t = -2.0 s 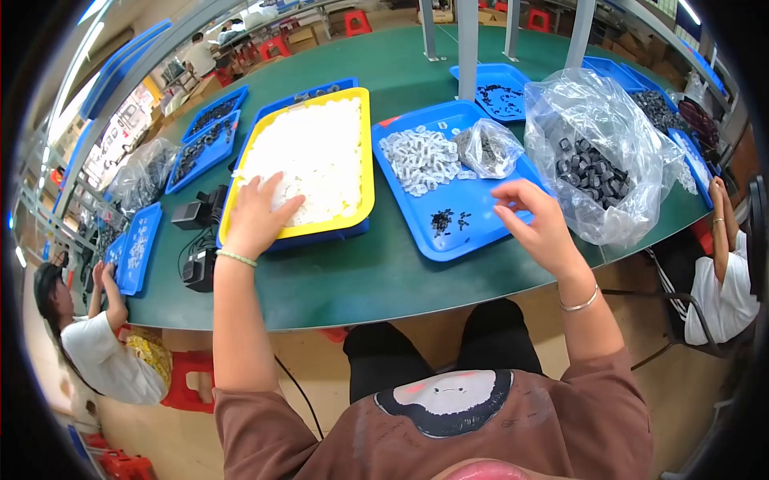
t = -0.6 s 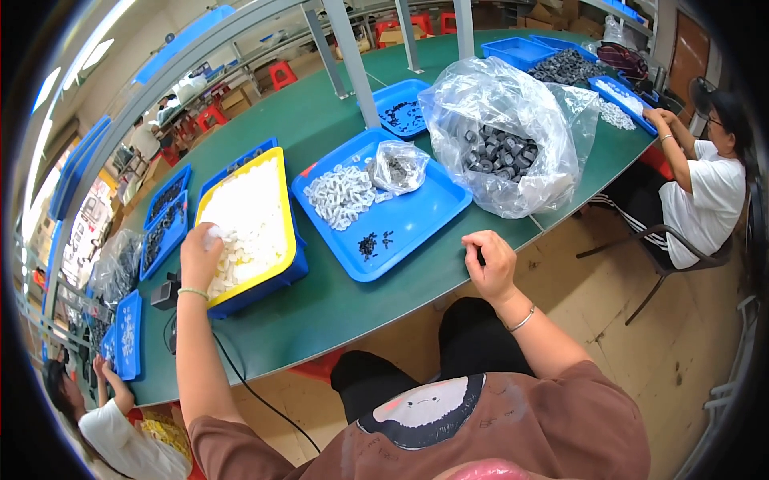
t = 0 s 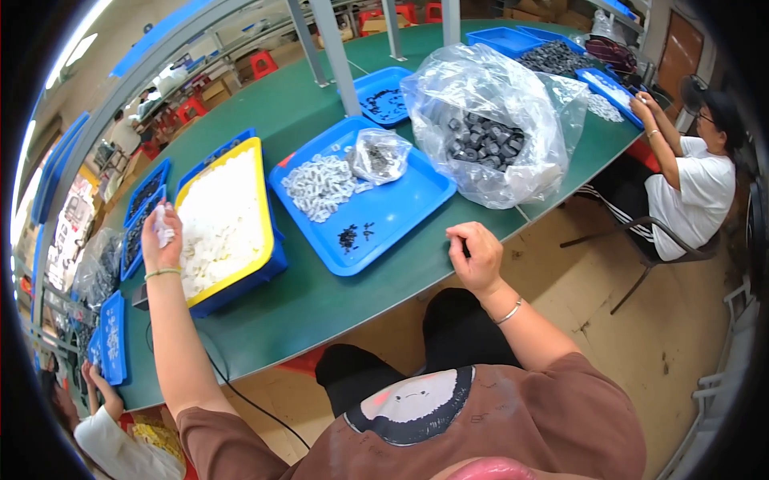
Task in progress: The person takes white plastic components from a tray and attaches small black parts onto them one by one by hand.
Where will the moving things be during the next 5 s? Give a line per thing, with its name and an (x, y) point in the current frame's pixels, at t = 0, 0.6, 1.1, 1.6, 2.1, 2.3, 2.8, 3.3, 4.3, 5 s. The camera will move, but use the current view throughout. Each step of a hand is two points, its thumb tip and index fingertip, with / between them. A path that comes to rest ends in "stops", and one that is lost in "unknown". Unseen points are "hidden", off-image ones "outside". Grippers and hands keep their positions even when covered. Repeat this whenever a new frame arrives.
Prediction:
handful of white plastic components: (163, 229) hidden hidden hidden (321, 211) (320, 201) (308, 215) (312, 214) (326, 216) (327, 217)
left hand: (155, 210)/(163, 198) (182, 192)/(188, 198) (158, 179)/(168, 183) (155, 167)/(171, 158) (304, 181)/(311, 170) (311, 193)/(320, 180) (301, 193)/(309, 180) (295, 189)/(311, 180) (320, 193)/(327, 190) (320, 194)/(327, 187)
right hand: (456, 234)/(455, 230) (461, 236)/(459, 232) (461, 235)/(459, 232) (460, 235)/(457, 231) (343, 242)/(339, 232) (324, 226)/(323, 218) (384, 219)/(379, 213) (384, 228)/(387, 224) (334, 184)/(332, 180) (334, 185)/(335, 183)

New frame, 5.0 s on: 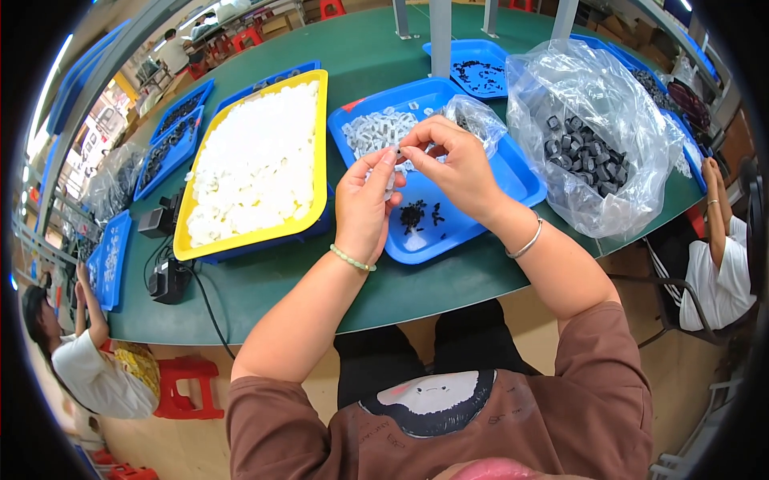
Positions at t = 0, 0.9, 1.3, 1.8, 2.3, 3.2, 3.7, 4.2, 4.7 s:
handful of white plastic components: (389, 185) (377, 177) (377, 175) (371, 176) (375, 176) (375, 172) stops
left hand: (389, 155)/(397, 150) (404, 165)/(401, 160) (403, 167)/(398, 160) (395, 164)/(395, 158) (402, 167)/(402, 158) (403, 162)/(403, 153) (402, 162)/(402, 152) (396, 156)/(392, 145) (396, 155)/(393, 147)
right hand: (410, 150)/(410, 147) (411, 165)/(408, 162) (412, 168)/(418, 163) (421, 151)/(426, 148) (466, 147)/(464, 142) (418, 163)/(422, 162) (416, 152)/(412, 154) (413, 154)/(412, 145) (410, 149)/(417, 141)

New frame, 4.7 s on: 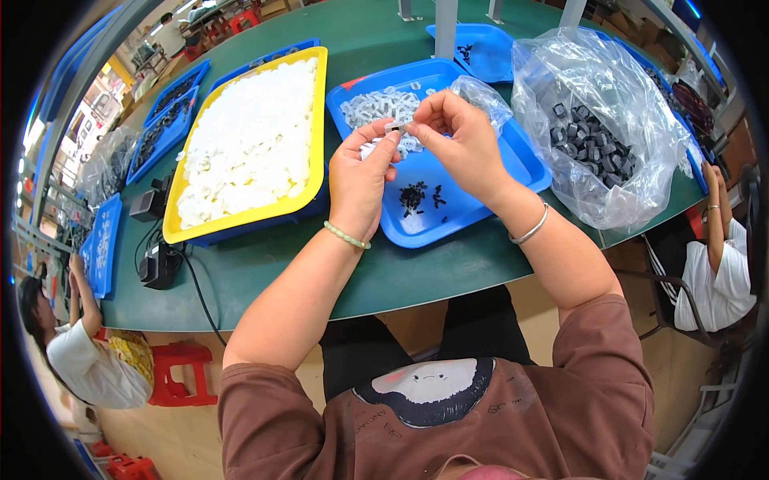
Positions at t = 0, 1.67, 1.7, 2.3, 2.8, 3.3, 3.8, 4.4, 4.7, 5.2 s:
handful of white plastic components: (369, 148) (390, 166) (391, 166) (386, 156) (366, 147) (367, 152) (369, 153) (364, 153) (363, 149) (369, 154)
white plastic component: hidden (398, 132) (397, 132) (417, 137) (395, 123) (397, 128) (400, 128) (393, 129) (395, 126) (401, 129)
left hand: (398, 133)/(394, 125) (387, 131)/(399, 114) (390, 132)/(401, 115) (421, 146)/(417, 128) (394, 131)/(395, 122) (396, 133)/(395, 125) (398, 133)/(397, 125) (391, 133)/(391, 127) (392, 130)/(391, 122) (397, 134)/(396, 128)
right hand: (413, 127)/(420, 119) (415, 130)/(407, 126) (412, 132)/(404, 131) (419, 130)/(429, 142) (457, 172)/(454, 166) (446, 192)/(444, 186) (450, 189)/(450, 186) (429, 156)/(422, 150) (419, 142)/(410, 137) (424, 136)/(417, 132)

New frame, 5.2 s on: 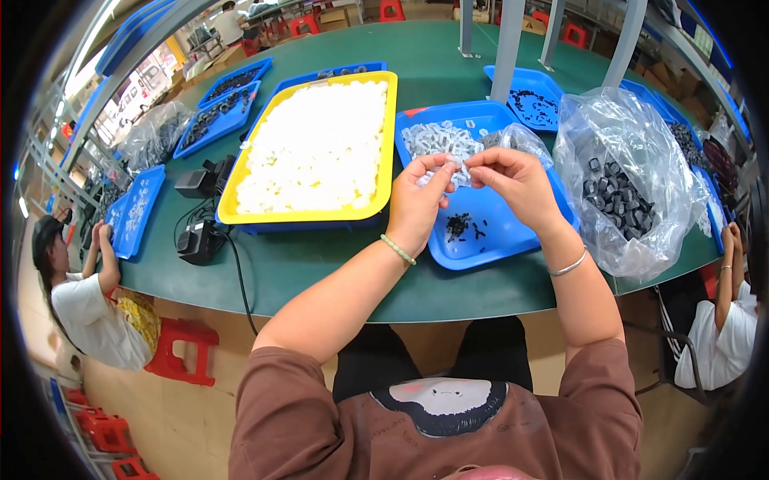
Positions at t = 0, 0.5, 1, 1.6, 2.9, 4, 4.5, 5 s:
handful of white plastic components: (424, 179) (428, 179) (433, 180) (439, 183) (423, 178) stops
left hand: (452, 166)/(451, 160) (454, 167)/(455, 163) (461, 172)/(459, 168) (462, 175)/(461, 172) (453, 172)/(451, 165) (452, 168)/(449, 159) stops
right hand: (475, 171)/(470, 167) (469, 165)/(471, 155) (471, 166)/(481, 158) (470, 174)/(470, 171) (516, 168)/(515, 165) (516, 169)/(516, 167) (484, 155)/(481, 154) (468, 165)/(468, 170)

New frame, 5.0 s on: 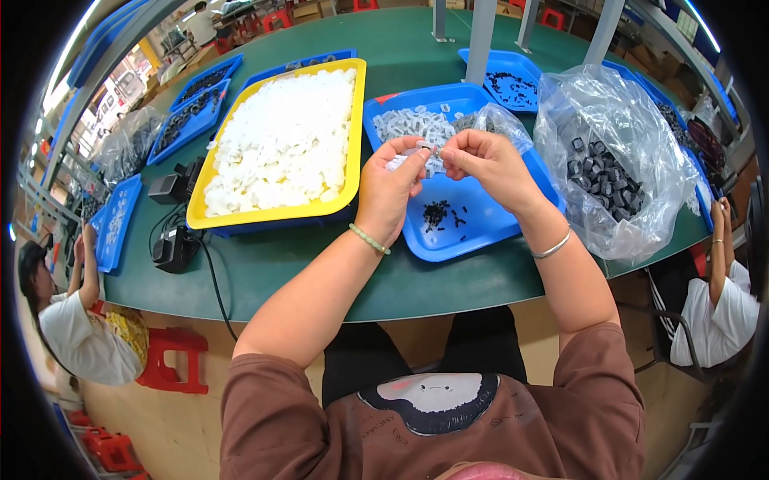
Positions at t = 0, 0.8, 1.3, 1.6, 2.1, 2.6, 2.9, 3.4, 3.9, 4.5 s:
left hand: (426, 150)/(423, 142) (431, 151)/(436, 145) (431, 151)/(438, 145) (429, 149)/(435, 144) (410, 144)/(414, 136) (422, 149)/(426, 140) (431, 156)/(434, 146) (426, 149)/(430, 137) (430, 154)/(433, 145) (423, 148)/(427, 142)
right hand: (445, 151)/(445, 156) (444, 146)/(446, 154) (445, 146)/(448, 156) (448, 142)/(454, 153) (464, 154)/(461, 151) (469, 209)/(468, 204) (467, 206)/(471, 203) (445, 167)/(446, 158) (447, 159)/(446, 151) (452, 148)/(447, 143)

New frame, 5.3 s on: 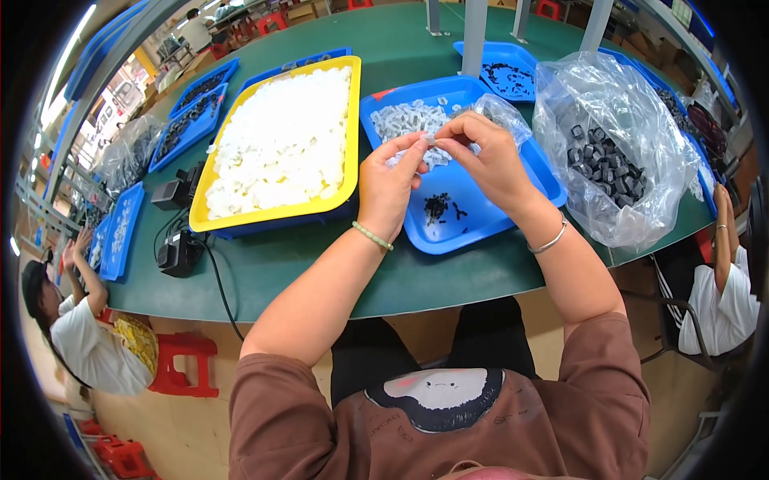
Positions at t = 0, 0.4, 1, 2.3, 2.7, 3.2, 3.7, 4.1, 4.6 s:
right hand: (442, 144)/(444, 136) (447, 145)/(447, 138) (447, 147)/(447, 139) (439, 142)/(442, 135) (441, 140)/(443, 135) (446, 145)/(444, 139) (493, 112)/(491, 106) (493, 142)/(491, 135) (491, 141)/(490, 138)

